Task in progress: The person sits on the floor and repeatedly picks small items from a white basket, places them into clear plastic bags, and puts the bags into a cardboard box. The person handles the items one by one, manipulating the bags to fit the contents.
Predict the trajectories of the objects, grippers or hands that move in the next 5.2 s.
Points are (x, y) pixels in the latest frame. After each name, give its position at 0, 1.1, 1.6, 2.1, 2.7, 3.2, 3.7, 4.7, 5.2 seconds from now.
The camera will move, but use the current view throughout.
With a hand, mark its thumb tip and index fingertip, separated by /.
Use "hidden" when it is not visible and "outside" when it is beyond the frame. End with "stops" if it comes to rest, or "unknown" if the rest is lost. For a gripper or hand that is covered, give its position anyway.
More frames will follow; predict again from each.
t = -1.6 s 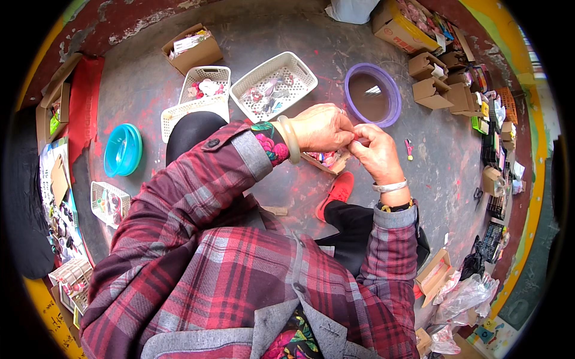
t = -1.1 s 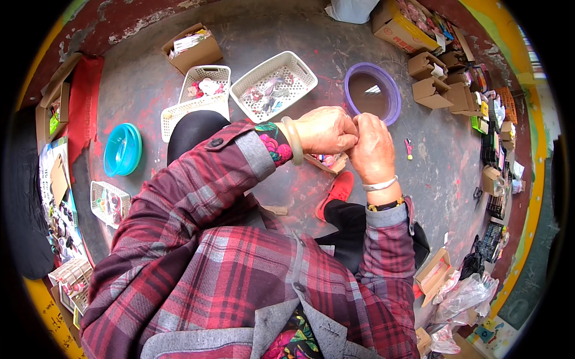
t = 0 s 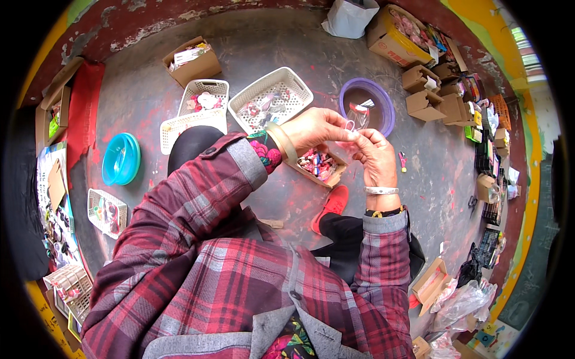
clear plastic bag with pink hair tie: (356, 124) (359, 124) (366, 125) (362, 125) (351, 140) (349, 140) (350, 144) (343, 154) (340, 145)
thin red peel-off strip: hidden (376, 105) (388, 113) (383, 113) (365, 121) (358, 119) (361, 122) (370, 129) (374, 133)
left hand: (354, 134)/(349, 131) (343, 131)/(346, 128) (346, 135)/(348, 126) (348, 139)/(350, 134) (356, 132)/(359, 123) (347, 124)/(348, 128) (350, 124)/(354, 128) (346, 136)/(349, 135) (344, 125)/(350, 130)
right hand: (358, 132)/(356, 133) (368, 128)/(364, 127) (376, 127)/(366, 127) (368, 126)/(363, 122) (363, 130)/(359, 128) (359, 130)/(362, 131) (377, 128)/(366, 133) (356, 137)/(358, 134) (386, 133)/(385, 129)

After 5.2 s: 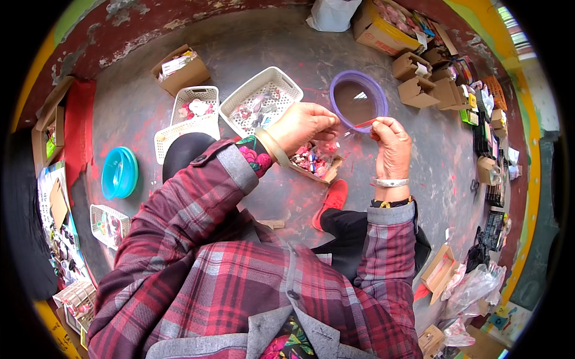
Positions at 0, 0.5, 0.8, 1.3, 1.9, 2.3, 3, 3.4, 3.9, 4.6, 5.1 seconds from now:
clear plastic bag with pink hair tie: (331, 139) (322, 115) (319, 116) (320, 114) (328, 128) (335, 130) (334, 132) (335, 127) (329, 127) (333, 139) (288, 89)
thin red peel-off strip: (364, 124) (345, 123) hidden hidden hidden hidden hidden hidden hidden hidden hidden
left hand: (333, 118)/(339, 123) (318, 98)/(323, 101) (315, 97)/(320, 99) (316, 96)/(321, 98) (323, 105)/(329, 108) (330, 112)/(335, 111) (324, 106)/(330, 104) (329, 109)/(333, 103) (332, 105)/(336, 101) (327, 122)/(324, 120) (281, 74)/(280, 80)
right hand: (376, 123)/(375, 119) (350, 126)/(350, 125) (326, 138)/(327, 137) (335, 153)/(333, 150) (343, 121)/(343, 113) (352, 118)/(351, 115) (356, 122)/(348, 116) (358, 123)/(347, 118) (344, 120)/(342, 123) (346, 127)/(345, 127) (370, 120)/(365, 122)

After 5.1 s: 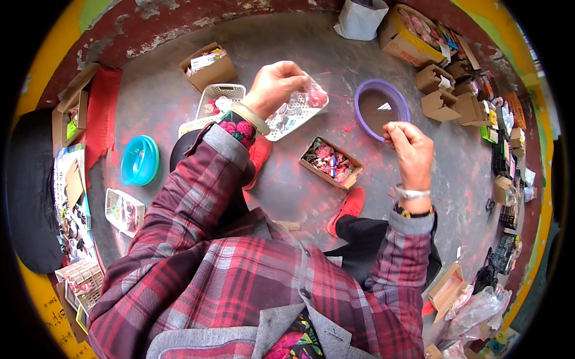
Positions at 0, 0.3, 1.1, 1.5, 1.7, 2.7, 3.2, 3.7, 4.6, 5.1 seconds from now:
clear plastic bag with pink hair tie: (314, 92) (311, 96) (306, 102) stops
clear plastic bag with red strip: hidden hidden hidden hidden hidden hidden hidden hidden (209, 130) (240, 78)
left hand: (308, 77)/(306, 82) (287, 93)/(282, 93) (298, 55)/(299, 55) (173, 67)/(183, 68) (167, 141)/(171, 146) (218, 140)/(219, 136) (217, 141)/(218, 140) (218, 143)/(218, 141) (216, 142)/(219, 140) (224, 88)/(224, 88)
right hand: (391, 127)/(387, 129) (367, 153)/(366, 153) (354, 150)/(353, 150) (361, 155)/(362, 154) (363, 165)/(364, 167) (336, 157)/(338, 156) (334, 158)/(336, 157) (330, 159)/(332, 159) (328, 162)/(331, 161) (326, 143)/(323, 133)

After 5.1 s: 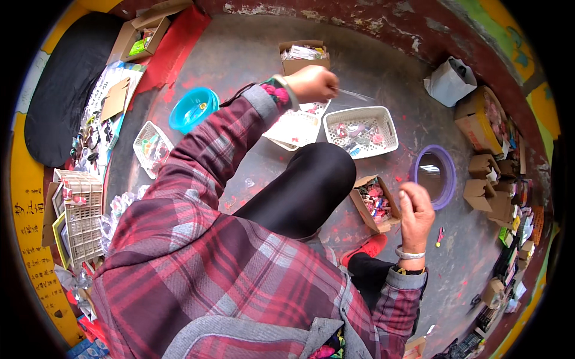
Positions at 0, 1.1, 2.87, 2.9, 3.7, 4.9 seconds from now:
clear plastic bag with red strip: (352, 95) (438, 193) (416, 215) (416, 215) (417, 208) (419, 177)
left hand: (333, 96)/(332, 95) (430, 181)/(430, 181) (418, 207)/(422, 211) (418, 207)/(422, 211) (416, 204)/(412, 198) (413, 179)/(408, 174)
right hand: (403, 195)/(405, 185) (443, 210)/(441, 205) (421, 219)/(422, 216) (420, 218)/(422, 216) (419, 206)/(426, 206) (367, 204)/(383, 205)

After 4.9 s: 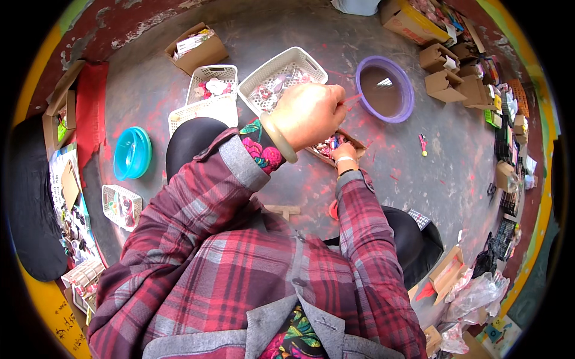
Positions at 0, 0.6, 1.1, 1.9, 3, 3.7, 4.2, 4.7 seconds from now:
clear plastic bag with red strip: (349, 103) (349, 100) (352, 104) (351, 101) (347, 109) (354, 131) (357, 134) (362, 127)
blue striped bow hair clip: hidden (347, 131) (377, 132) (353, 135) (389, 117) (365, 131) (361, 135) (359, 136)
left hand: (341, 108)/(334, 105) (344, 101)/(334, 99) (342, 105)/(334, 101) (343, 102)/(334, 100) (341, 111)/(336, 108) (346, 129)/(346, 123) (348, 129)/(349, 123) (358, 119)/(356, 118)
right hand: (332, 149)/(350, 143) (352, 138)/(352, 136) (386, 141)/(384, 137) (357, 139)/(358, 135) (410, 125)/(414, 118) (384, 134)/(381, 124) (370, 135)/(370, 129) (373, 134)/(371, 126)

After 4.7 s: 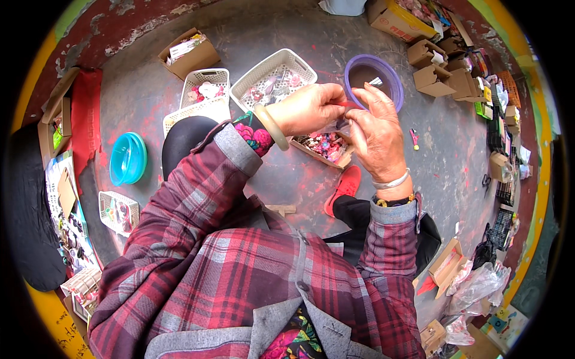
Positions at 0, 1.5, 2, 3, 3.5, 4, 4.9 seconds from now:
clear plastic bag with red strip: (345, 117) (329, 95) (326, 98) (340, 129) (343, 135) stops
blue striped bow hair clip: (342, 124) (326, 104) (322, 110) (338, 131) hidden hidden hidden
pink and white flower hair clip: hidden (331, 136) (376, 105) (355, 131) (348, 137) (346, 132) (351, 136)
left hand: (341, 110)/(339, 109) (325, 91)/(326, 90) (329, 88)/(329, 91) (350, 115)/(346, 122) (352, 118)/(349, 124) (351, 114)/(350, 119) (352, 115)/(349, 118)
right hand: (356, 123)/(353, 115) (331, 137)/(333, 136) (383, 108)/(376, 104) (366, 135)/(366, 124) (361, 135)/(356, 130) (357, 125)/(355, 125) (362, 134)/(361, 132)

